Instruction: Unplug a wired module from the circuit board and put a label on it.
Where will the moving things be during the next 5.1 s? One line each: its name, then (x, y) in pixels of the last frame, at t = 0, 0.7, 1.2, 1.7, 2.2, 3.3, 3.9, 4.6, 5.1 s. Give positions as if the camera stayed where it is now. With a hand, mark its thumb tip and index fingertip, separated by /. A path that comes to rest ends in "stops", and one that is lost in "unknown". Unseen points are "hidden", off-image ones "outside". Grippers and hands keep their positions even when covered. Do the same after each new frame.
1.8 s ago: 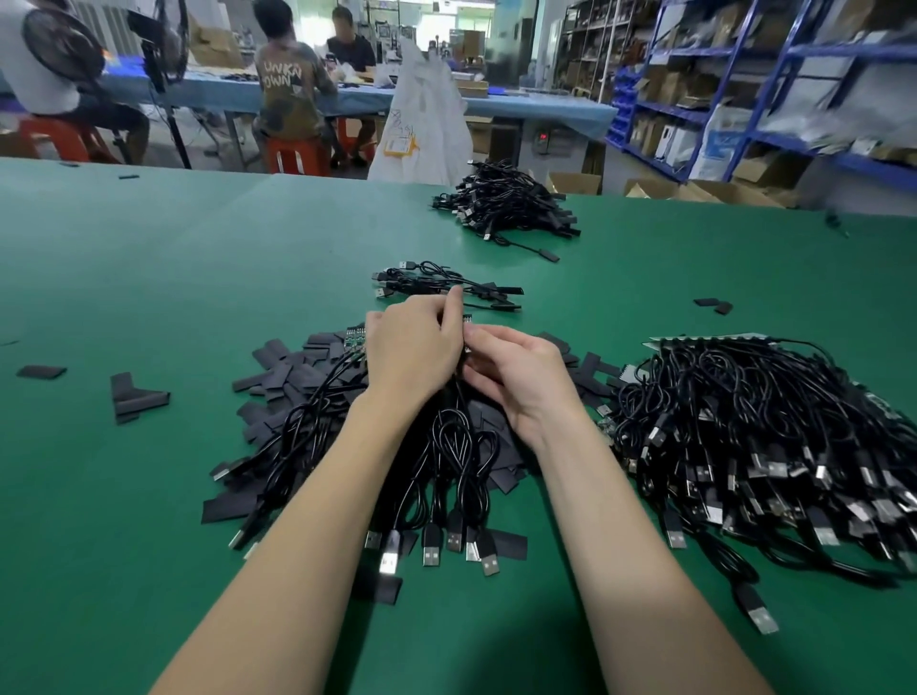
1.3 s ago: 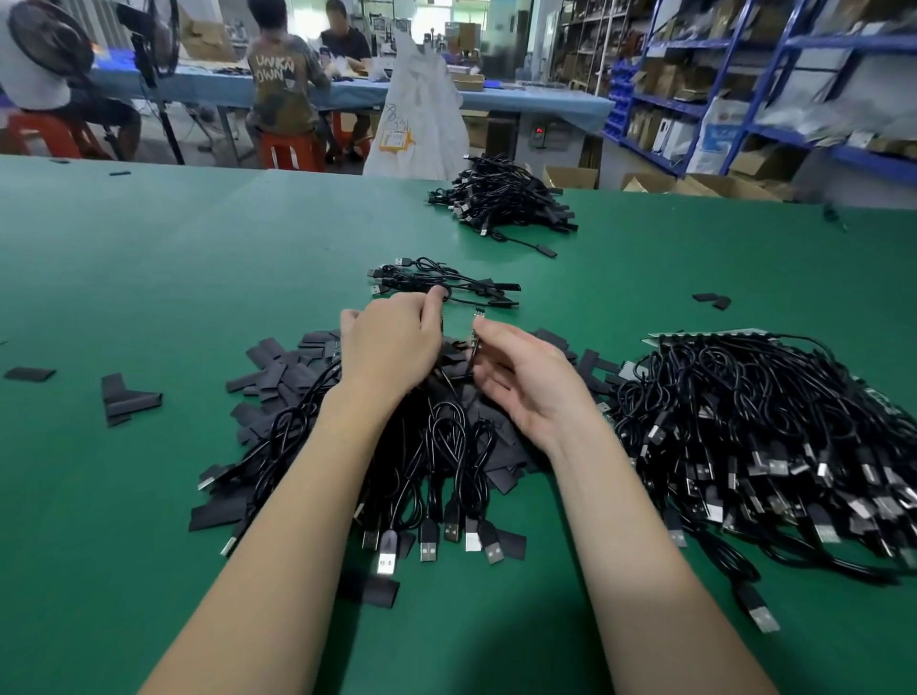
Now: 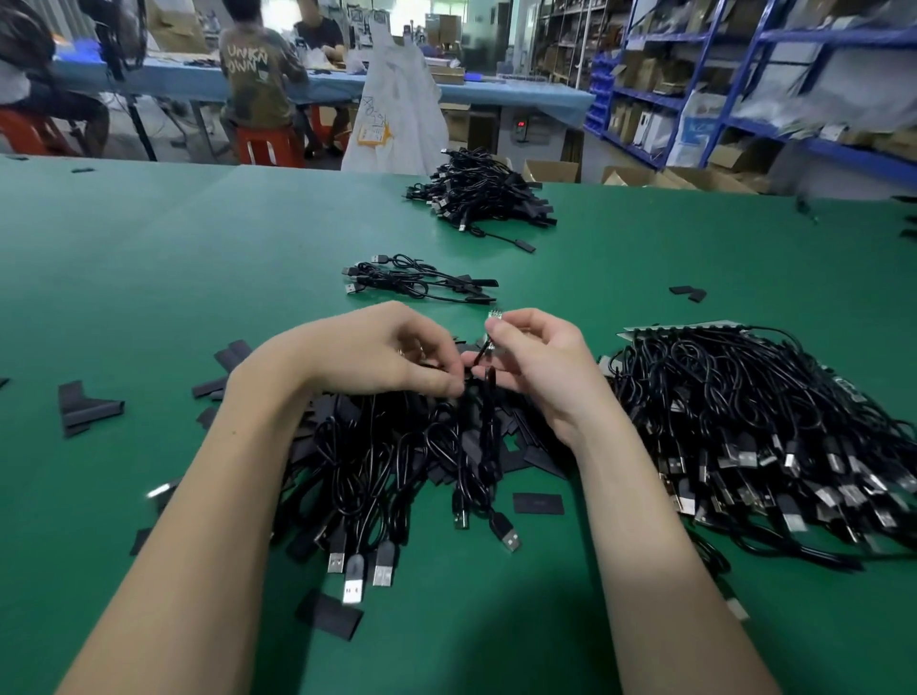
row of green circuit boards with black USB cables: (358, 451) (351, 460) (341, 465) (280, 429) stops
small circuit module with black USB cable: (491, 330) (526, 325) (529, 316) (490, 299) (455, 312) (490, 304) (500, 314) (504, 317) (507, 324)
flat black label sleeve: hidden hidden hidden hidden (497, 374) (498, 328) (521, 320) (540, 298) (537, 302)
left hand: (473, 387)/(464, 389) (437, 423)/(396, 434) (424, 444)/(420, 411) (498, 309)/(490, 332) (461, 314)/(457, 337) (480, 327)/(488, 326) (491, 318)/(500, 319) (494, 323)/(500, 324) (496, 331)/(504, 325)
right hand: (486, 320)/(488, 325) (519, 312)/(512, 317) (524, 300)/(519, 306) (529, 282)/(502, 309) (475, 365)/(470, 359) (494, 329)/(500, 317) (526, 304)/(526, 301) (530, 297)/(535, 291) (531, 301)/(541, 294)

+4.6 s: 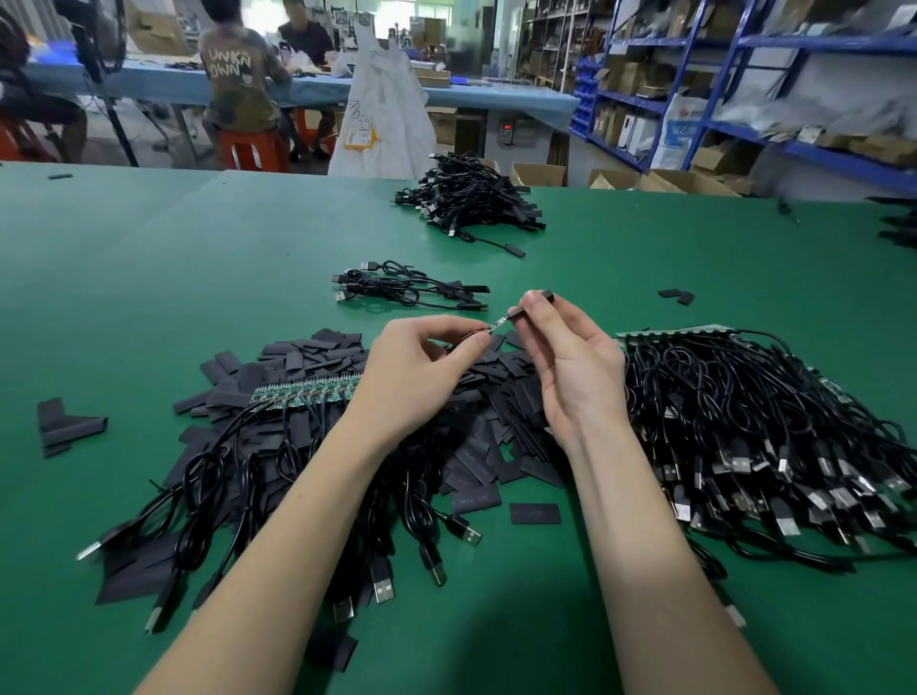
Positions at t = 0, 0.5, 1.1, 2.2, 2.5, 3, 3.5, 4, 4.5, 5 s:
small circuit module with black USB cable: (497, 325) (500, 332) (499, 334) (497, 333) (496, 333) (499, 331) (493, 330) (493, 328) (503, 330) (512, 240)
flat black label sleeve: (533, 305) (530, 309) (529, 311) (516, 315) (514, 315) (523, 315) (512, 315) (507, 310) (524, 312) (550, 218)
left hand: (488, 332)/(493, 332) (489, 340)/(497, 333) (487, 342)/(497, 335) (494, 344)/(486, 338) (492, 343)/(487, 336) (492, 341)/(488, 336) (489, 340)/(472, 326) (487, 340)/(477, 333) (490, 356)/(481, 357) (494, 252)/(497, 249)
right hand: (523, 304)/(528, 299) (524, 309)/(533, 301) (522, 315)/(532, 302) (510, 312)/(516, 306) (508, 311)/(511, 307) (513, 318)/(514, 312) (500, 320)/(501, 307) (500, 310)/(510, 287) (516, 310)/(528, 288) (583, 294)/(545, 301)

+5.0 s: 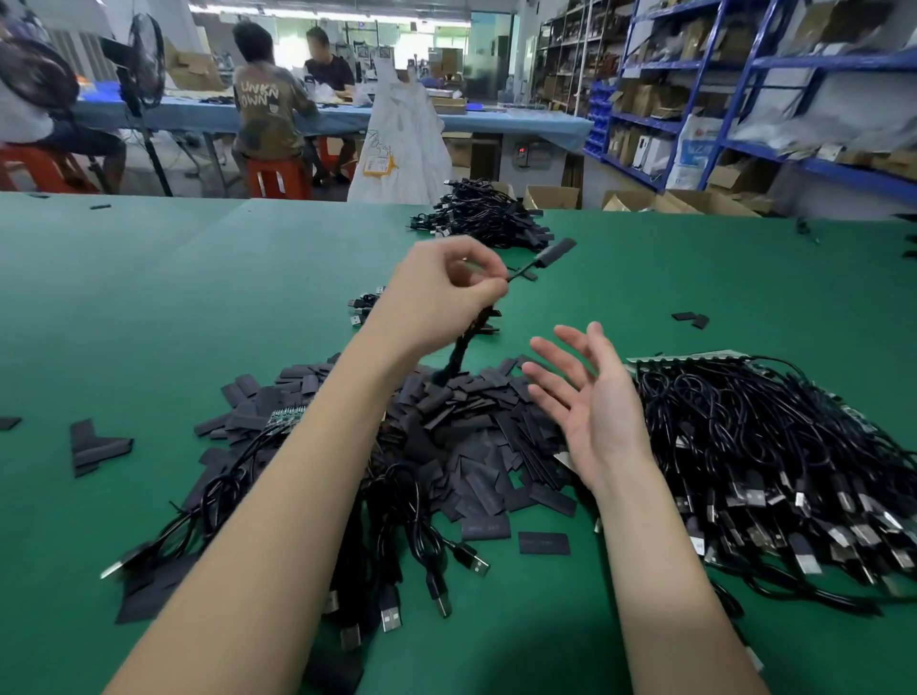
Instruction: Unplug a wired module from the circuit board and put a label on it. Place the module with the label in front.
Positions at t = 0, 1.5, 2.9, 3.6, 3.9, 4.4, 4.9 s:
row of green circuit boards with black USB cables: (255, 473) (331, 506) (364, 519) (366, 520) (366, 520) (357, 522) (358, 536)
small circuit module with black USB cable: (519, 272) (420, 315) stops
small circuit module with black USB cable: hidden hidden (431, 401) (432, 394) (455, 387) (517, 346) (524, 341)
flat black label sleeve: (555, 252) (478, 320) stops
left hand: (501, 284)/(504, 282) (369, 365)/(384, 376) (430, 311)/(416, 377) (418, 310)/(427, 385) (423, 328)/(393, 396) (414, 352)/(379, 401) (469, 397)/(447, 440)
right hand: (590, 324)/(553, 330) (370, 466)/(379, 454) (425, 394)/(429, 392) (433, 384)/(432, 380) (457, 375)/(455, 368) (519, 334)/(504, 325) (526, 329)/(520, 332)

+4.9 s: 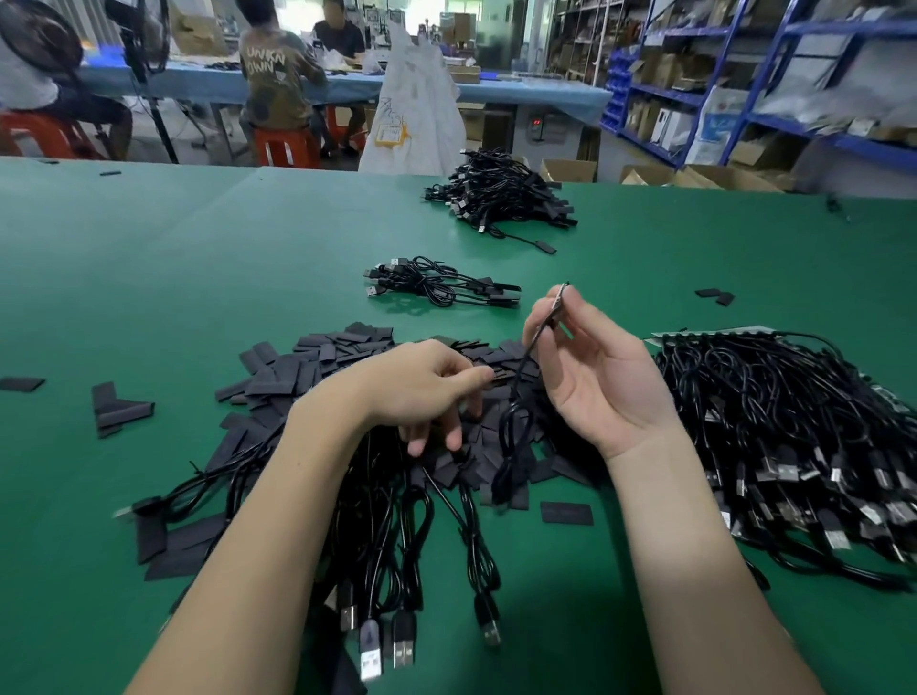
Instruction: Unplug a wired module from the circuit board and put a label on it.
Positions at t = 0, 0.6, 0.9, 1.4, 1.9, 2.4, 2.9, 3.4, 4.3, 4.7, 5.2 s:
small circuit module with black USB cable: (556, 307) (505, 314) (484, 305) (490, 305) (493, 309) (491, 310) (514, 318) (540, 328) (523, 330) stops
flat black label sleeve: hidden hidden hidden (525, 387) (522, 383) (521, 382) (553, 319) (571, 299) (546, 313) stops
left hand: (493, 366)/(470, 409) (514, 335)/(496, 326) (506, 317)/(490, 317) (490, 318)/(494, 318) (491, 322)/(496, 320) (489, 325)/(492, 318) (509, 337)/(506, 326) (528, 349)/(528, 337) (525, 339)/(507, 328) (524, 337)/(515, 333) (529, 337)/(525, 331)
right hand: (558, 295)/(552, 297) (529, 302)/(518, 322) (517, 395)/(533, 395) (522, 393)/(537, 387) (525, 391)/(524, 377) (525, 388)/(521, 375) (546, 328)/(552, 313) (565, 308)/(563, 292) (542, 320)/(534, 309) stops

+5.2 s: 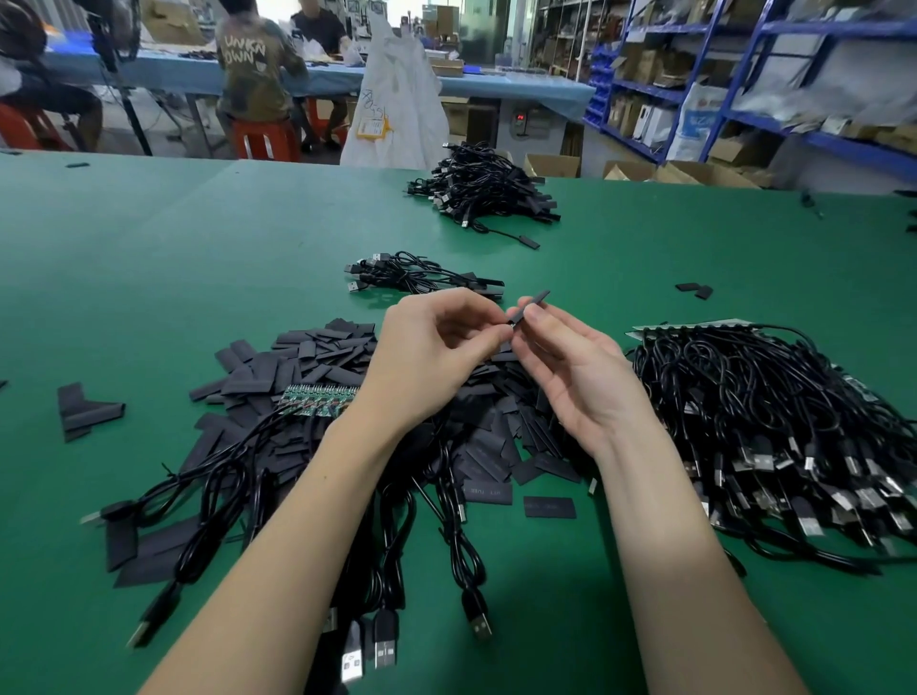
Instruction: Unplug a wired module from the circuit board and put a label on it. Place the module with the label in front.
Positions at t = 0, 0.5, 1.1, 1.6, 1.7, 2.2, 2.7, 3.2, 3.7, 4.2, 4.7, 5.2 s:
row of green circuit boards with black USB cables: (372, 502) (372, 502) (372, 502) (372, 502) (372, 502) (372, 502) (372, 502) (372, 502) (372, 502) (339, 487) (349, 485) (351, 488)
small circuit module with black USB cable: (509, 324) (503, 325) (503, 325) (512, 323) (515, 320) (495, 236) (459, 283) stops
flat black label sleeve: (529, 308) (523, 309) (520, 310) (537, 306) (547, 306) (530, 247) (500, 264) (477, 277) stops
left hand: (510, 331)/(506, 325) (499, 337)/(488, 327) (498, 335)/(493, 334) (494, 340)/(493, 351) (495, 331)/(495, 345) (485, 222)/(483, 234) (433, 286)/(446, 291) (468, 298)/(464, 301) (396, 316)/(415, 326) (403, 316)/(410, 336) (410, 287)/(386, 362) (393, 278)/(371, 354)
right hand: (526, 312)/(517, 306) (523, 310)/(529, 282) (518, 308)/(522, 285) (547, 293)/(548, 278) (566, 283)/(554, 285) (579, 298)/(552, 302) (575, 308)/(546, 312) (563, 310)/(541, 312) (487, 338)/(478, 343) (368, 403)/(388, 384) (402, 359)/(404, 364) (394, 368)/(398, 366)

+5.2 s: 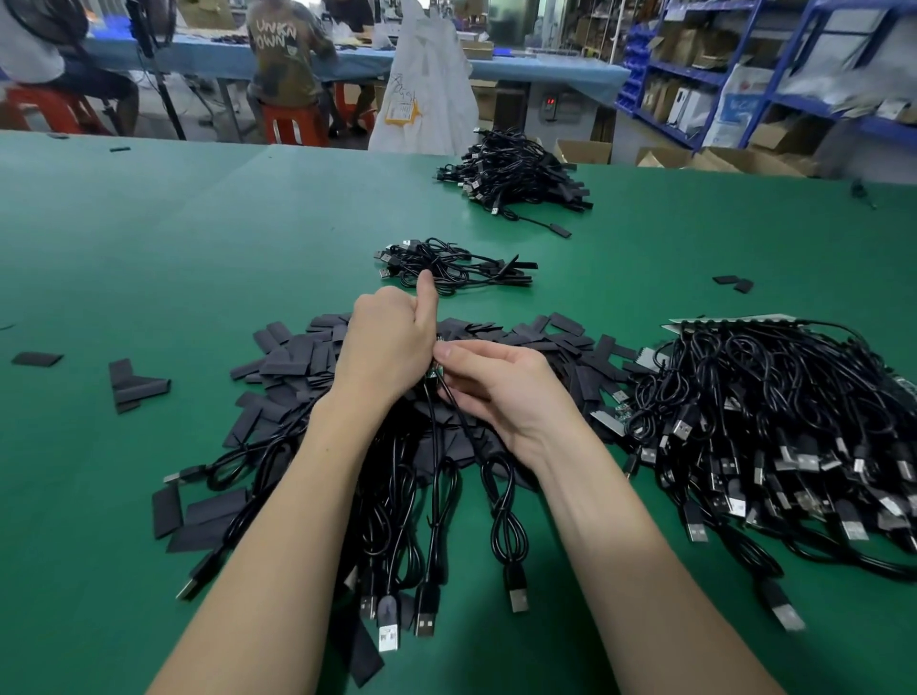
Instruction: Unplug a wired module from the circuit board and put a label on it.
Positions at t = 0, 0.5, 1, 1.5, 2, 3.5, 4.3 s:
small circuit module with black USB cable: (437, 367) (434, 365) (475, 333) (497, 312) (498, 316) (544, 325) (539, 331)
left hand: (430, 265)/(406, 339) (425, 268)/(438, 349) (422, 286)/(400, 353) (497, 323)/(492, 316) (499, 336)/(490, 318) (545, 341)/(539, 327) (541, 336)/(533, 326)
right hand: (429, 354)/(434, 352) (428, 356)/(430, 352) (469, 326)/(468, 326) (550, 322)/(533, 318) (537, 364)/(535, 348) (569, 296)/(569, 288) (565, 305)/(551, 291)

